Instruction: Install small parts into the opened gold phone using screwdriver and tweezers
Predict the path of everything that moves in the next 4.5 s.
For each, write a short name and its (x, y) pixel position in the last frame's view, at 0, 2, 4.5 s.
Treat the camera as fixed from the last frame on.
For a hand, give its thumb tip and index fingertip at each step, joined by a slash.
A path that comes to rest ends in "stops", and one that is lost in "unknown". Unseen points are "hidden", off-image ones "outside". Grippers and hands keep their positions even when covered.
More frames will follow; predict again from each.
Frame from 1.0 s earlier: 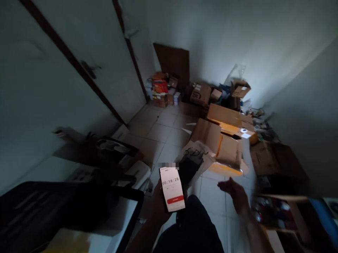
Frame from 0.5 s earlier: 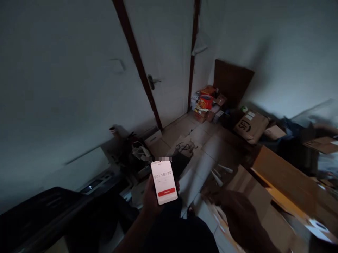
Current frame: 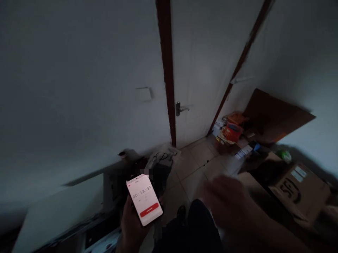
smartphone with timer screen: (145, 200) (149, 228) outside
large clear plastic bag with green stickers: (161, 169) (167, 199) outside
left hand: (135, 196)/(140, 186) (147, 210)/(156, 205) outside

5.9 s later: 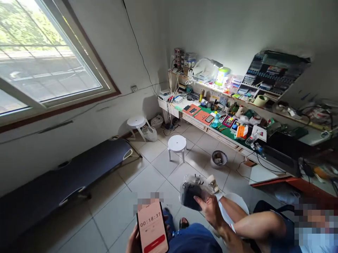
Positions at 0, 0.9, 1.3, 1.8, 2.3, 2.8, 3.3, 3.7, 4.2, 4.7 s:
smartphone with timer screen: (152, 228) (175, 107) (180, 103) stops
large clear plastic bag with green stickers: (194, 194) (195, 115) (193, 108) (190, 111) (181, 118) (181, 122) (182, 123) (182, 124) (183, 124) (184, 127)
left hand: (148, 221)/(159, 212) (174, 103)/(175, 105) (180, 99)/(180, 101) (181, 101)/(181, 102) (183, 118)/(185, 121) (177, 119)/(179, 121) (178, 119)/(180, 122) (179, 119)/(181, 123) (180, 121)/(181, 124) (180, 123)/(182, 125)
right hand: (194, 194)/(193, 192) (195, 116)/(194, 117) (194, 109)/(192, 109) (190, 110)/(189, 113) (184, 112)/(182, 114) (185, 122)/(186, 123) (188, 123)/(188, 123) (186, 124)/(188, 122) (188, 122)/(189, 124) (190, 121)/(191, 124)

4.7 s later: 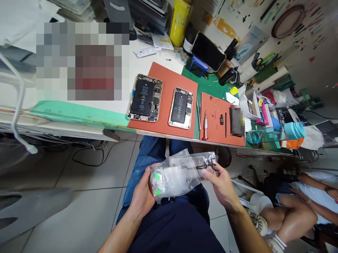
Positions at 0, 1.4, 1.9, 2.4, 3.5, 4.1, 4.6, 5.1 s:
large clear plastic bag with green stickers: (175, 176) hidden hidden (135, 177) (182, 183) (180, 177) (171, 175) (140, 235)
small clear packet with black flex cable: hidden hidden hidden hidden hidden (206, 167) (214, 162) (186, 192)
narrow clear packet with thin cables: (203, 164) outside outside hidden hidden hidden hidden hidden
right hand: (207, 169)/(205, 165) outside outside (124, 79)/(129, 88) (197, 169)/(199, 172) (210, 166)/(208, 165) (226, 160)/(218, 157) (198, 205)/(188, 203)

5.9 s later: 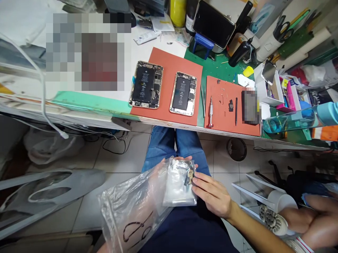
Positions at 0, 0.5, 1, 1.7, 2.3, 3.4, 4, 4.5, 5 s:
large clear plastic bag with green stickers: (135, 209) (145, 200) (144, 190) (149, 176) (187, 198) stops
small clear packet with black flex cable: (181, 182) (198, 165) (209, 152) (208, 153) (201, 152) (203, 154) (201, 161) (201, 159) (206, 154)
second clear packet with dark phone parts: hidden (185, 183) (182, 176) (175, 169) (191, 162) hidden hidden hidden hidden
left hand: (166, 158)/(179, 159) (173, 155)/(184, 158) (173, 150)/(186, 156) (180, 150)/(187, 160) (193, 158)/(193, 153) (191, 161)/(187, 155) (189, 161)/(189, 154) (186, 158)/(186, 151) (187, 159)/(185, 148)
right hand: (201, 193)/(191, 188) (209, 171)/(205, 167) (219, 157)/(216, 159) (219, 154)/(216, 155) (214, 151)/(211, 150) (217, 150)/(215, 152) (216, 157)/(210, 159) (206, 162)/(207, 163) (210, 154)/(210, 156)

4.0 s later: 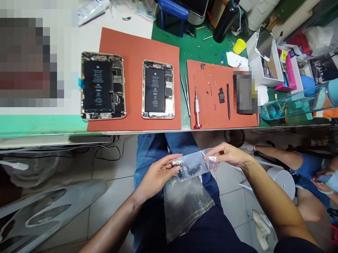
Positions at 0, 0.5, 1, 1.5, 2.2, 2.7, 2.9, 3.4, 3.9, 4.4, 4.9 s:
small clear packet with black flex cable: (195, 164) (195, 161) (200, 155) (210, 147) (244, 143) (206, 161) (206, 159) (202, 156) (205, 155) (211, 152) (210, 154)
second clear packet with dark phone parts: hidden hidden hidden (185, 158) (198, 154) (212, 150) (212, 147) (211, 148) hidden hidden hidden
left hand: (182, 168)/(182, 157) (178, 164)/(179, 154) (179, 166)/(177, 152) (178, 165)/(176, 152) (179, 168)/(179, 158) (189, 165)/(192, 164) (190, 163)/(193, 164) (188, 162)/(192, 162) stops
right hand: (211, 159)/(205, 160) (201, 165)/(202, 164) (205, 155)/(205, 156) (218, 145)/(217, 147) (247, 147)/(250, 145) (215, 159)/(215, 158) (221, 151)/(213, 155) (221, 151)/(212, 157) (224, 149)/(222, 144) (232, 145)/(244, 132) (232, 146)/(242, 139)

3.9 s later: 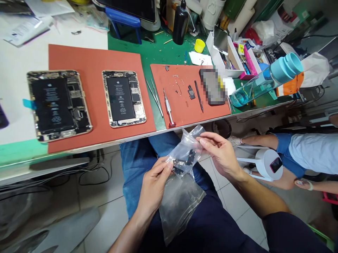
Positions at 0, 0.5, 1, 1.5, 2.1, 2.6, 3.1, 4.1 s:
small clear packet with black flex cable: (187, 151) (192, 147) (191, 149) (188, 151) (211, 129) (231, 143) (226, 145) (201, 156)
second clear packet with dark phone parts: hidden hidden hidden hidden (184, 155) (184, 151) (181, 151) (149, 154)
left hand: (173, 164)/(177, 163) (173, 165)/(178, 164) (173, 165)/(178, 163) (172, 164)/(176, 163) (168, 164)/(174, 162) (171, 168)/(171, 161) (171, 168)/(172, 162) (152, 165)/(149, 153)
right hand: (201, 141)/(201, 137) (207, 136)/(217, 122) (208, 136)/(214, 128) (205, 145)/(208, 131) (229, 129)/(231, 128) (247, 130)/(245, 136) (241, 132)/(238, 140) (212, 143)/(213, 151)

